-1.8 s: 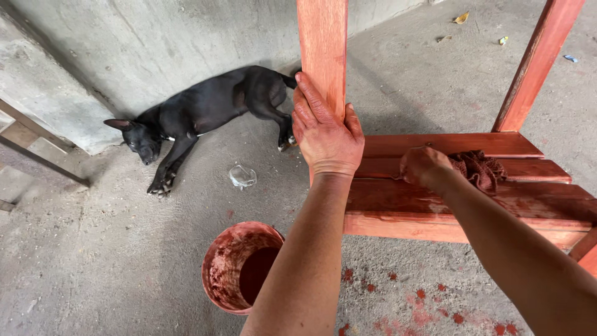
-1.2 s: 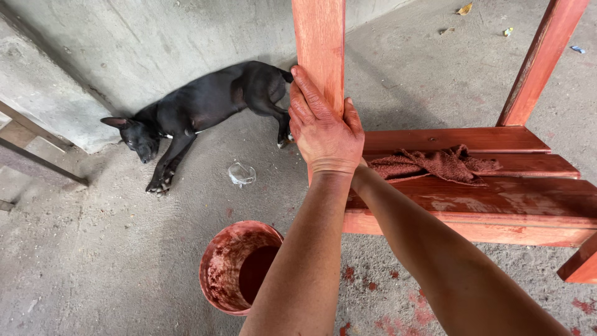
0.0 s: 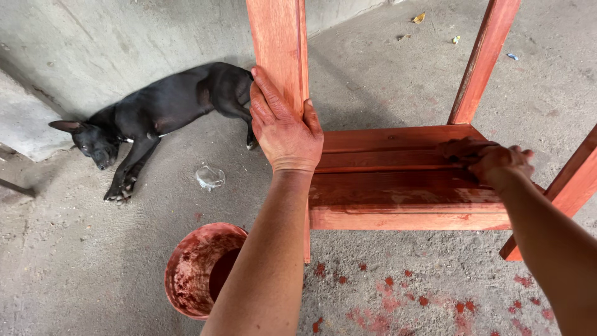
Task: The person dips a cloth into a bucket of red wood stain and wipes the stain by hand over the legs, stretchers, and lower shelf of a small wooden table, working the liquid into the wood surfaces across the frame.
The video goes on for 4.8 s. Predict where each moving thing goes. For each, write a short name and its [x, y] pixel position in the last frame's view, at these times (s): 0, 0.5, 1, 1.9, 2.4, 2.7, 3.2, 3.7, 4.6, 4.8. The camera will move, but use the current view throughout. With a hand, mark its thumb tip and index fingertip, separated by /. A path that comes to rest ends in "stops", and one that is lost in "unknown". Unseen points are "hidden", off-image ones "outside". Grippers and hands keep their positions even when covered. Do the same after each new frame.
red-stained cloth rag: [468, 152] [487, 152] [487, 150] [367, 148] [306, 161] [266, 169] [332, 163] [378, 148] [405, 150] [389, 148]
left hand: [309, 102]/[252, 73] [304, 103]/[248, 72] [307, 100]/[251, 69] [312, 101]/[254, 70] [313, 102]/[255, 71] [314, 102]/[254, 71] [314, 97]/[256, 67] [313, 95]/[256, 63] stops
right hand: [464, 168]/[473, 154] [502, 145]/[520, 142] [495, 169]/[500, 156] [339, 169]/[349, 158] [286, 138]/[274, 135] [287, 140]/[272, 139] [338, 134]/[334, 140] [374, 116]/[366, 119] [428, 139]/[427, 135] [414, 130]/[409, 124]

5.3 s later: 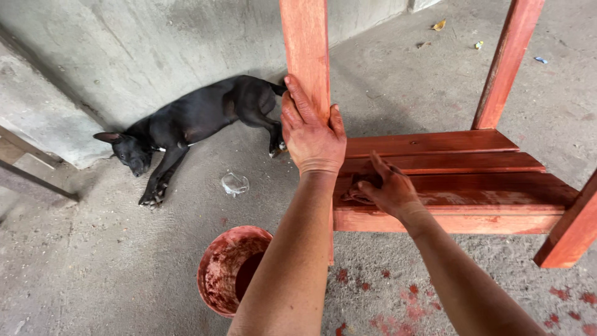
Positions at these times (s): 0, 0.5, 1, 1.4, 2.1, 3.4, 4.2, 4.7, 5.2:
red-stained cloth rag: [364, 188] [291, 194] [343, 191] [287, 201] [400, 184] [531, 180] [348, 183] [498, 198] [390, 199]
left hand: [336, 107]/[285, 79] [336, 114]/[285, 89] [335, 113]/[282, 87] [335, 116]/[282, 92] [334, 113]/[282, 87] [339, 123]/[287, 86] [336, 113]/[288, 73] [331, 106]/[285, 65] [331, 105]/[286, 64]
right hand: [362, 185]/[375, 153] [296, 170]/[289, 173] [343, 200]/[320, 186] [299, 176]/[289, 176] [400, 176]/[400, 168] [513, 177]/[525, 183] [338, 206]/[342, 196] [490, 213]/[514, 199] [384, 220]/[384, 206]

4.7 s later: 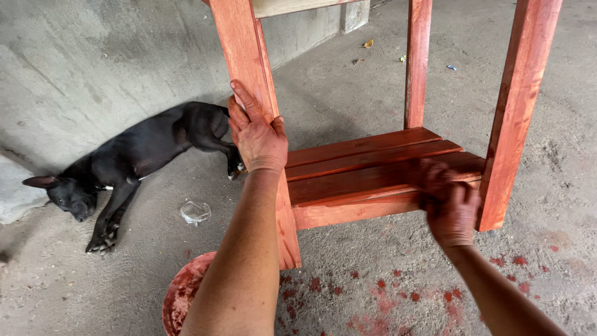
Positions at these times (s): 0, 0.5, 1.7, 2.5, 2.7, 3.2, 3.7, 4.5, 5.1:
red-stained cloth rag: [435, 184] [345, 198] [312, 221] [314, 219] [311, 219] [410, 201] [459, 188] [459, 197] [309, 222]
right hand: [431, 198]/[446, 183] [343, 219]/[341, 206] [339, 236]/[312, 224] [330, 233]/[312, 217] [320, 238]/[306, 217] [421, 197]/[419, 189] [453, 190]/[467, 186] [463, 190]/[475, 182] [304, 227]/[308, 226]

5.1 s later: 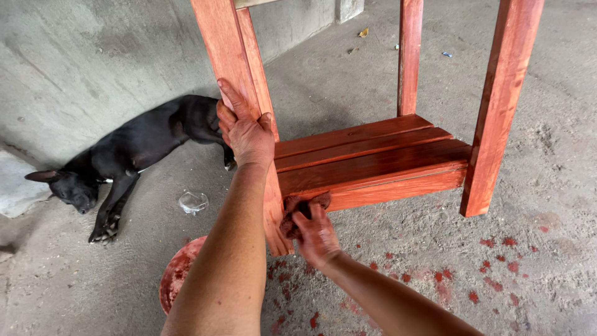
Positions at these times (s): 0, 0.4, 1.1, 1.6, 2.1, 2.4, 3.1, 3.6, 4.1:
red-stained cloth rag: [300, 211] [368, 196] [411, 186] [447, 170] [405, 188] [448, 187] [316, 204] [302, 230] [302, 243]
right hand: [295, 216]/[299, 215] [375, 189]/[375, 188] [413, 196]/[415, 186] [438, 177]/[461, 164] [408, 197]/[410, 189] [441, 193]/[462, 182] [314, 219]/[315, 199] [311, 247]/[295, 229] [296, 231]/[290, 224]

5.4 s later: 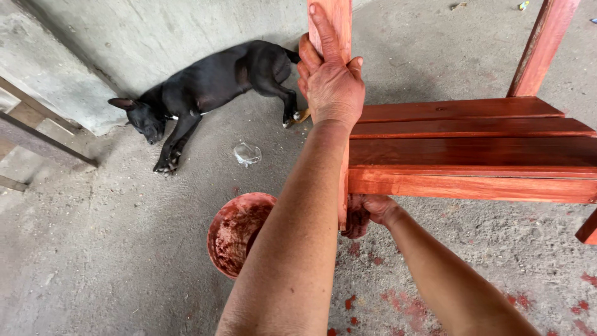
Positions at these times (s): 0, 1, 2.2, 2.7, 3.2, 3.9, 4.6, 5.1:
red-stained cloth rag: [355, 217] [358, 229] [585, 206] [546, 244] outside [591, 239] outside outside
left hand: [355, 62]/[311, 14] [355, 62]/[310, 15] [345, 75]/[308, 22] [345, 78]/[308, 26] [344, 79]/[308, 27] [345, 83]/[307, 31] [348, 91]/[308, 47] [350, 98]/[309, 56]
right hand: [343, 204]/[336, 211] [345, 215]/[334, 213] [585, 197]/outside [554, 229]/[583, 231] outside outside outside outside

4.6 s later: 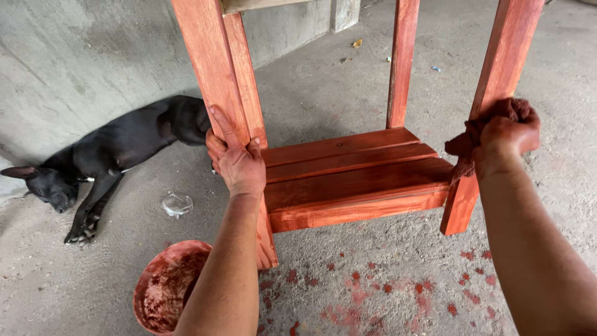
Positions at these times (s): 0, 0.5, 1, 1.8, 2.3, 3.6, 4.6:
red-stained cloth rag: [480, 133] [509, 31] [503, 23] outside [498, 31] [449, 196] [441, 241]
left hand: [255, 141]/[211, 111] [258, 147]/[213, 119] [257, 147]/[213, 118] [260, 146]/[216, 117] [260, 139]/[216, 108] [256, 133]/[211, 97] [254, 136]/[208, 99]
right hand: [522, 111]/[514, 102] outside outside outside outside [442, 201]/[447, 182] [446, 249]/[442, 227]

